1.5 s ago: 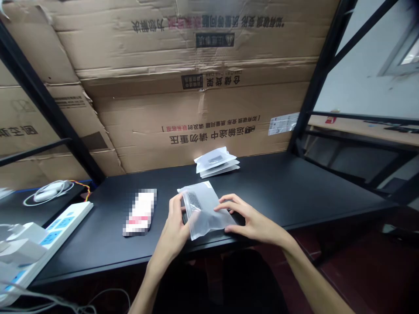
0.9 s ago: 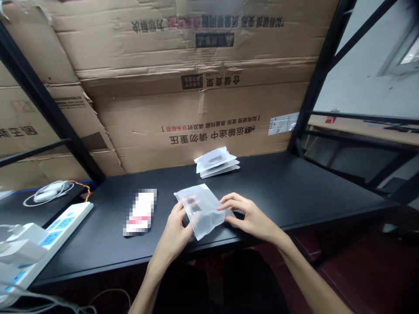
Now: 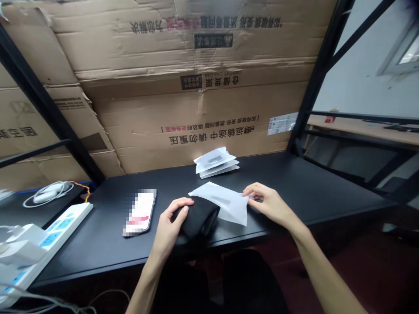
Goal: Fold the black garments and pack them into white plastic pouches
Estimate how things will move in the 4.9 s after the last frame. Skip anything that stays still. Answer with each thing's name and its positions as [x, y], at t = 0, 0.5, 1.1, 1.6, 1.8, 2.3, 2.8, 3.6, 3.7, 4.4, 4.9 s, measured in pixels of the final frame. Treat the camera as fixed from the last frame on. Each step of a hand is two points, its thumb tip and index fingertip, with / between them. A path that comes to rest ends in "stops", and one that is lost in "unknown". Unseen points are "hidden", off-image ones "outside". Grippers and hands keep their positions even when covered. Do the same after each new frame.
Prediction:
translucent white plastic pouch: [224, 201] [261, 190] [260, 191] [261, 197] [269, 193] stops
black boxer shorts: [198, 218] [196, 210] [200, 211] [203, 211] [202, 208] [205, 212] [198, 210] [211, 202] [209, 201] [211, 201] [207, 202]
left hand: [188, 206]/[192, 204] [188, 205]/[191, 198] [193, 208]/[197, 200] [204, 220]/[202, 200] [203, 220]/[201, 199] [201, 214]/[198, 202] [181, 202]/[172, 191] [196, 214]/[195, 198] [192, 211]/[193, 200] [192, 214]/[196, 193] [184, 209]/[177, 200]
right hand: [247, 198]/[244, 197] [284, 200]/[282, 196] [244, 182]/[244, 174] [247, 192]/[245, 180] [238, 210]/[237, 192] [224, 213]/[225, 193] [226, 204]/[219, 199] [226, 207]/[226, 193] [226, 206]/[226, 193] [235, 202]/[233, 193] [237, 199]/[234, 193]

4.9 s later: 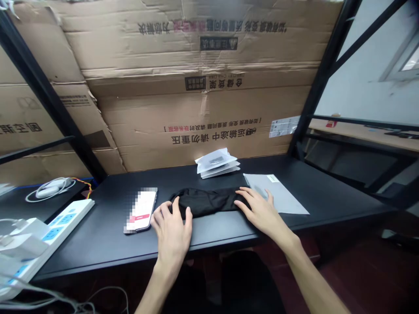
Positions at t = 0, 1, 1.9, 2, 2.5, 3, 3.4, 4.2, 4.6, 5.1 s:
black boxer shorts: [208, 201] [213, 204] [214, 223] [214, 223] [215, 217] [217, 217] [217, 207] [212, 207] [203, 189] [203, 189]
left hand: [185, 208]/[178, 199] [171, 211]/[182, 200] [161, 236]/[179, 228] [170, 226]/[183, 222] [189, 216]/[190, 204] [193, 202]/[200, 199] [192, 178]/[195, 178] [200, 202]/[196, 190] [198, 198]/[196, 189] [188, 209]/[196, 203]
right hand: [237, 200]/[235, 194] [247, 192]/[248, 192] [262, 234]/[253, 218] [257, 223]/[250, 214] [242, 215]/[235, 200] [245, 193]/[241, 194] [236, 170]/[236, 172] [218, 199]/[218, 184] [220, 192]/[218, 184] [233, 163]/[228, 158]

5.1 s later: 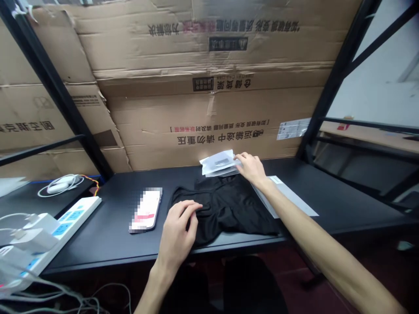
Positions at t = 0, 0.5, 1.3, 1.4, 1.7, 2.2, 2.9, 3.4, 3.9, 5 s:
translucent white plastic pouch: [218, 160] [222, 163] [226, 208] [225, 208] [221, 214] [222, 209] [229, 204] [230, 203] [229, 210] [238, 226]
black boxer shorts: hidden hidden hidden hidden hidden hidden hidden [228, 207] [229, 217] [219, 239]
left hand: [193, 211]/[201, 206] [188, 209]/[196, 206] [215, 230]/[220, 223] [220, 236]/[227, 231] [220, 240]/[227, 240] [211, 226]/[215, 225] [197, 216]/[199, 216] [191, 214]/[194, 210] [206, 223]/[218, 213] [202, 226]/[219, 224]
right hand: [238, 165]/[234, 160] [238, 156]/[238, 156] [234, 227]/[231, 223] [235, 231]/[232, 227] [237, 239]/[226, 241] [243, 227]/[237, 230] [262, 209]/[261, 211] [268, 201]/[269, 201] [262, 213]/[262, 213] [257, 208]/[238, 203]

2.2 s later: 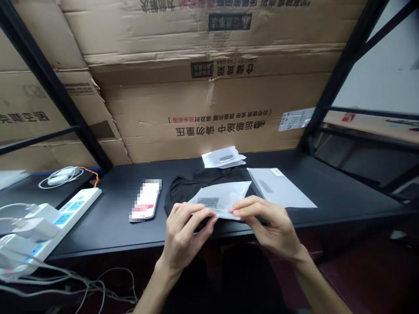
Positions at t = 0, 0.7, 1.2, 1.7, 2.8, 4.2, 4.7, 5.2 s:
translucent white plastic pouch: [221, 198] [228, 192] [229, 192] [227, 198] [237, 214] [269, 182] [274, 186] [270, 187]
black boxer shorts: hidden hidden [227, 197] [228, 206] [218, 227] hidden hidden [187, 193]
left hand: [210, 215]/[213, 214] [196, 206]/[198, 205] [190, 204]/[193, 200] [205, 212]/[217, 203] [201, 215]/[218, 213] unknown
right hand: [242, 216]/[235, 219] [261, 198]/[260, 200] [268, 190]/[269, 190] [261, 202]/[261, 202] [257, 197]/[237, 193] [285, 192]/[265, 173] [280, 203]/[264, 190] [285, 197]/[265, 184]

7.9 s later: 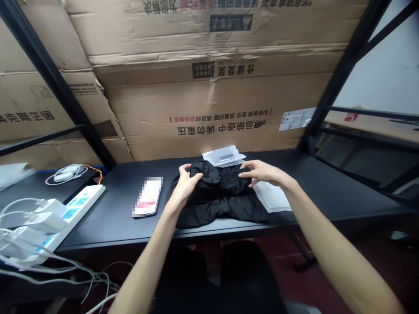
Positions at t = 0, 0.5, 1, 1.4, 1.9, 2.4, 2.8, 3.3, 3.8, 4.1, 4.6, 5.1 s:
black boxer shorts: [219, 177] [217, 183] [213, 185] [204, 183] [208, 184] [209, 192] [211, 202] [215, 204] [219, 195] [219, 199] stops
left hand: [202, 172]/[193, 165] [197, 182]/[189, 173] [209, 188]/[211, 181] [173, 181]/[169, 170] [181, 181]/[182, 179] [170, 197]/[175, 193] [167, 220]/[179, 218] [190, 196]/[197, 189] [197, 164]/[199, 163] [209, 184]/[211, 177] [207, 195]/[204, 183] [201, 199]/[207, 191]
right hand: [236, 177]/[242, 172] [241, 179]/[243, 176] [227, 190]/[220, 182] [236, 182]/[234, 183] [240, 181]/[236, 178] [257, 193]/[252, 194] [258, 220]/[257, 219] [247, 189]/[241, 185] [244, 160]/[244, 160] [231, 181]/[230, 171] [224, 189]/[227, 175] [248, 159]/[240, 154]

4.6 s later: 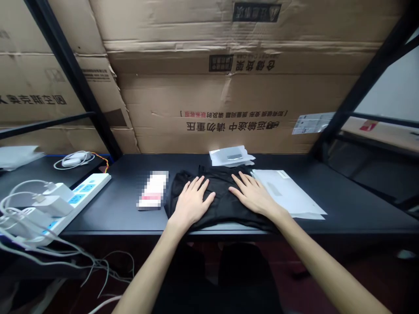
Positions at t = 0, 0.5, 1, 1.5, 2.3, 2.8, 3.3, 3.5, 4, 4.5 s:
translucent white plastic pouch: [230, 156] [231, 154] [230, 154] [238, 167] [222, 188] [219, 188] [215, 188] [216, 188] [229, 190] [229, 190]
left hand: [214, 194]/[211, 181] [208, 196]/[215, 189] [204, 196]/[212, 193] [205, 199]/[212, 190] [185, 195]/[207, 183] [230, 212]/[237, 199] [245, 209]/[245, 207] [243, 207]/[243, 207] [216, 204]/[218, 205] [202, 201]/[203, 201]
right hand: [231, 188]/[234, 175] [258, 160]/[249, 155] [246, 152]/[246, 152] [253, 162]/[261, 171] [253, 193]/[249, 195] [249, 201]/[247, 203] [249, 208]/[246, 209] [250, 207]/[250, 211] [258, 202]/[258, 206] [258, 200]/[259, 204]

